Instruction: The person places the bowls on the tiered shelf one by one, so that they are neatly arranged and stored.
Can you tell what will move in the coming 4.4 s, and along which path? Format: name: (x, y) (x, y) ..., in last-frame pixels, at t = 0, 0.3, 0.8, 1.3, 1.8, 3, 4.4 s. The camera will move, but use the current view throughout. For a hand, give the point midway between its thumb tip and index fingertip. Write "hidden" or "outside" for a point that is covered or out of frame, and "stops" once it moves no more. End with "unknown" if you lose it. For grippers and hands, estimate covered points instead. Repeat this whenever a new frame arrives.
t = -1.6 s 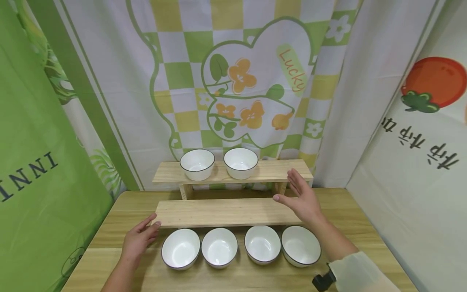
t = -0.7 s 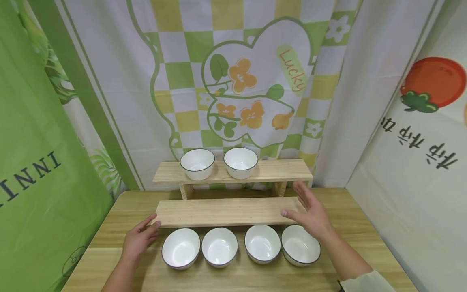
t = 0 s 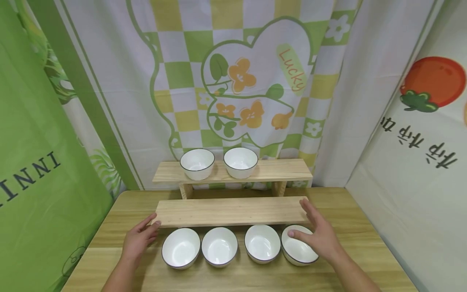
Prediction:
white bowl with dark rim: (300, 245) (300, 245) (300, 245) (300, 245) (300, 245) (302, 248) (305, 224)
right hand: (298, 214) (301, 220) (304, 231) (307, 239) (307, 244) (309, 246) (313, 223)

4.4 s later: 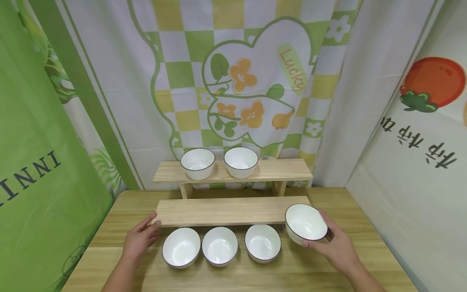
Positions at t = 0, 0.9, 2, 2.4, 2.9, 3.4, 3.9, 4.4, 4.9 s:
white bowl with dark rim: (306, 224) (301, 201) (294, 177) (290, 173) (284, 169) (280, 164) (277, 162) stops
right hand: (313, 223) (310, 199) (303, 176) (298, 172) (293, 168) (287, 162) (280, 159) (283, 161) (296, 168)

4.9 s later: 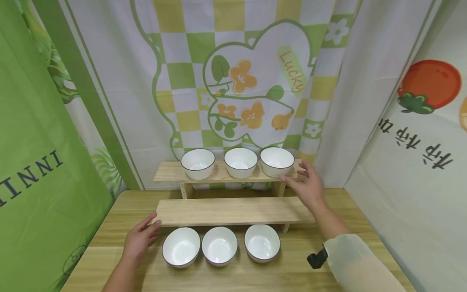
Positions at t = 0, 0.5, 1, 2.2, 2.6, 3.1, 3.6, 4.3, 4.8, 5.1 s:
white bowl with dark rim: (181, 247) (181, 247) (181, 247) (181, 247) (181, 247) (181, 247) (180, 247) (181, 247) (179, 242) (181, 238)
left hand: (162, 216) (162, 215) (162, 215) (162, 217) (162, 221) (168, 232) (182, 245) (184, 244) (183, 241) (184, 237)
right hand: (295, 168) (301, 179) (304, 192) (306, 205) (307, 205) unknown

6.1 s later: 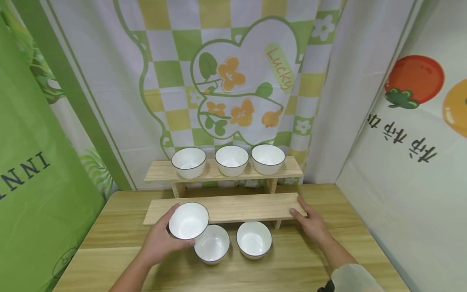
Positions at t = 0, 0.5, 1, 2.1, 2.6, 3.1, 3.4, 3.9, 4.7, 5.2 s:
white bowl with dark rim: (188, 221) (197, 216) (208, 213) (230, 211) (242, 210) (249, 208) (254, 206) (261, 204) (266, 200) (267, 199)
left hand: (190, 221) (201, 215) (210, 211) (231, 209) (243, 208) (250, 205) (255, 204) (262, 201) (267, 196) (267, 195)

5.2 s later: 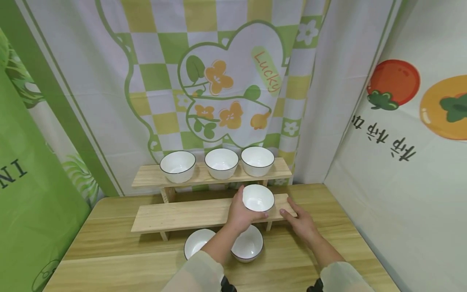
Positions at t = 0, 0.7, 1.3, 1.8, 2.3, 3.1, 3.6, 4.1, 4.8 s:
left hand: (258, 197) (254, 196) (242, 201) (227, 213) (212, 224) (201, 239) (202, 244) stops

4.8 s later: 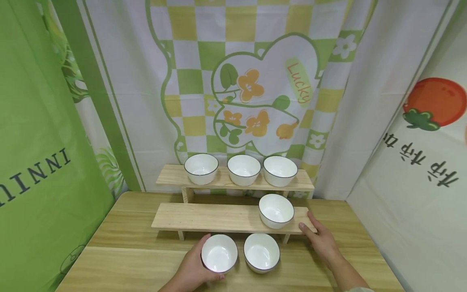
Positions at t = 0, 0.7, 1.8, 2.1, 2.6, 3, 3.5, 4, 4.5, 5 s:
white bowl with dark rim: (219, 254) (221, 248) (226, 226) (227, 222) (231, 218) (235, 214) (237, 210) stops
left hand: (221, 251) (223, 245) (227, 224) (232, 221) (232, 215) (236, 211) (238, 208) (240, 206) (238, 206) (233, 210)

